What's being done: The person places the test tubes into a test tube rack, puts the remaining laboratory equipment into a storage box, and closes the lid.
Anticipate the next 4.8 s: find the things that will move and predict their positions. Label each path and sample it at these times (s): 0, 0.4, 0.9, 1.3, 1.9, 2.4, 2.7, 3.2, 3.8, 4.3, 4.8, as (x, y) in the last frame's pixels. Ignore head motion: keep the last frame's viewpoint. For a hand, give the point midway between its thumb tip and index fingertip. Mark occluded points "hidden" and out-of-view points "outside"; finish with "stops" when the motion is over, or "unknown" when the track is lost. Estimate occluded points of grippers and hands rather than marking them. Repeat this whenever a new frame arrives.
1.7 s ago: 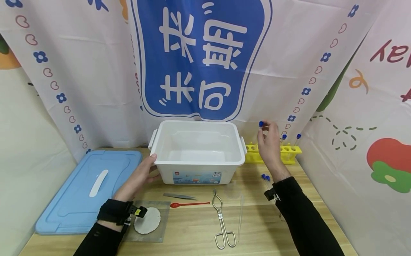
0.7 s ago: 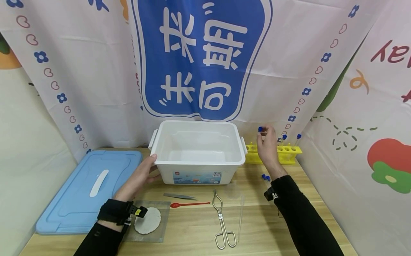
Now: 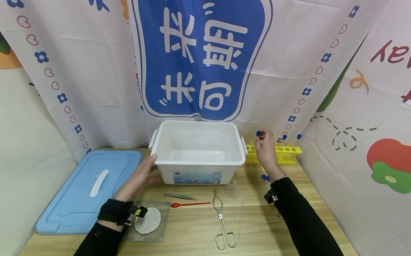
glass test tube with blue cap: (270, 181) (270, 181) (270, 181) (270, 181) (270, 181) (270, 181) (270, 181) (270, 181) (277, 194) stops
right hand: (252, 134) (252, 136) (254, 137) (257, 141) (255, 155) (258, 167) (261, 172) (264, 176) (265, 179) (264, 179) (266, 174)

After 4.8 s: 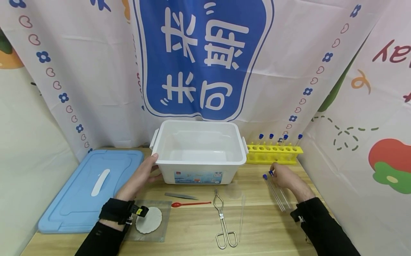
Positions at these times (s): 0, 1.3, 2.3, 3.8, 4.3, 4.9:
glass test tube with blue cap: (281, 191) (273, 166) (265, 148) (252, 144) (250, 146) (250, 146)
right hand: (267, 174) (262, 146) (258, 133) (247, 133) (244, 137) (246, 138)

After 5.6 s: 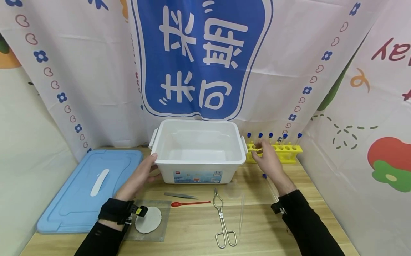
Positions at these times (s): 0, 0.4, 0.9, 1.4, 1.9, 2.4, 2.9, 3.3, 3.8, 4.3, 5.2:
glass test tube with blue cap: (273, 192) (273, 192) (273, 192) (276, 192) (278, 185) (281, 174) (285, 162) (289, 153) (295, 144) (296, 142) (292, 146)
right hand: (247, 149) (247, 162) (254, 169) (259, 175) (263, 166) (270, 155) (280, 142) (288, 135) (296, 128) (297, 126) (291, 134)

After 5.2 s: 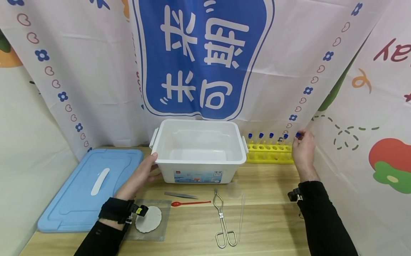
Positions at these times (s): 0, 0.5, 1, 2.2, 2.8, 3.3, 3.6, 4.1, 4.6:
right hand: (292, 135) (288, 138) (289, 138) (265, 148) (252, 157) (242, 170) (237, 176) (231, 181) (230, 184)

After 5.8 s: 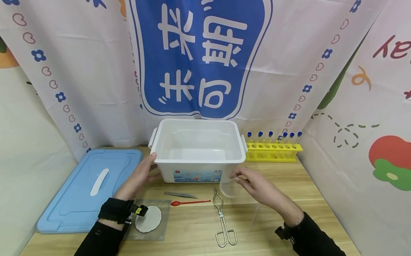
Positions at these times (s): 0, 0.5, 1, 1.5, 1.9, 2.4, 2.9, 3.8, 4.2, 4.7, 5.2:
small clear plastic beaker: (229, 186) (230, 179) (227, 166) (223, 152) (219, 146) (214, 144) (211, 147) (214, 157) hidden hidden hidden
right hand: (227, 178) (231, 171) (229, 157) (223, 143) (218, 138) (207, 137) (201, 141) (211, 159) (211, 163) (210, 163) (199, 149)

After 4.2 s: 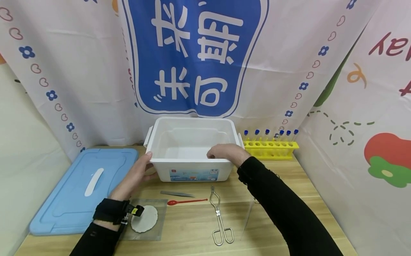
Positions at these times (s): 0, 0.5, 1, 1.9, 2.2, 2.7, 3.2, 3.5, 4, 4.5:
right hand: (207, 162) (206, 162) (195, 148) (207, 145) (212, 153) (223, 168) (228, 180) (231, 188) (237, 202) (244, 209)

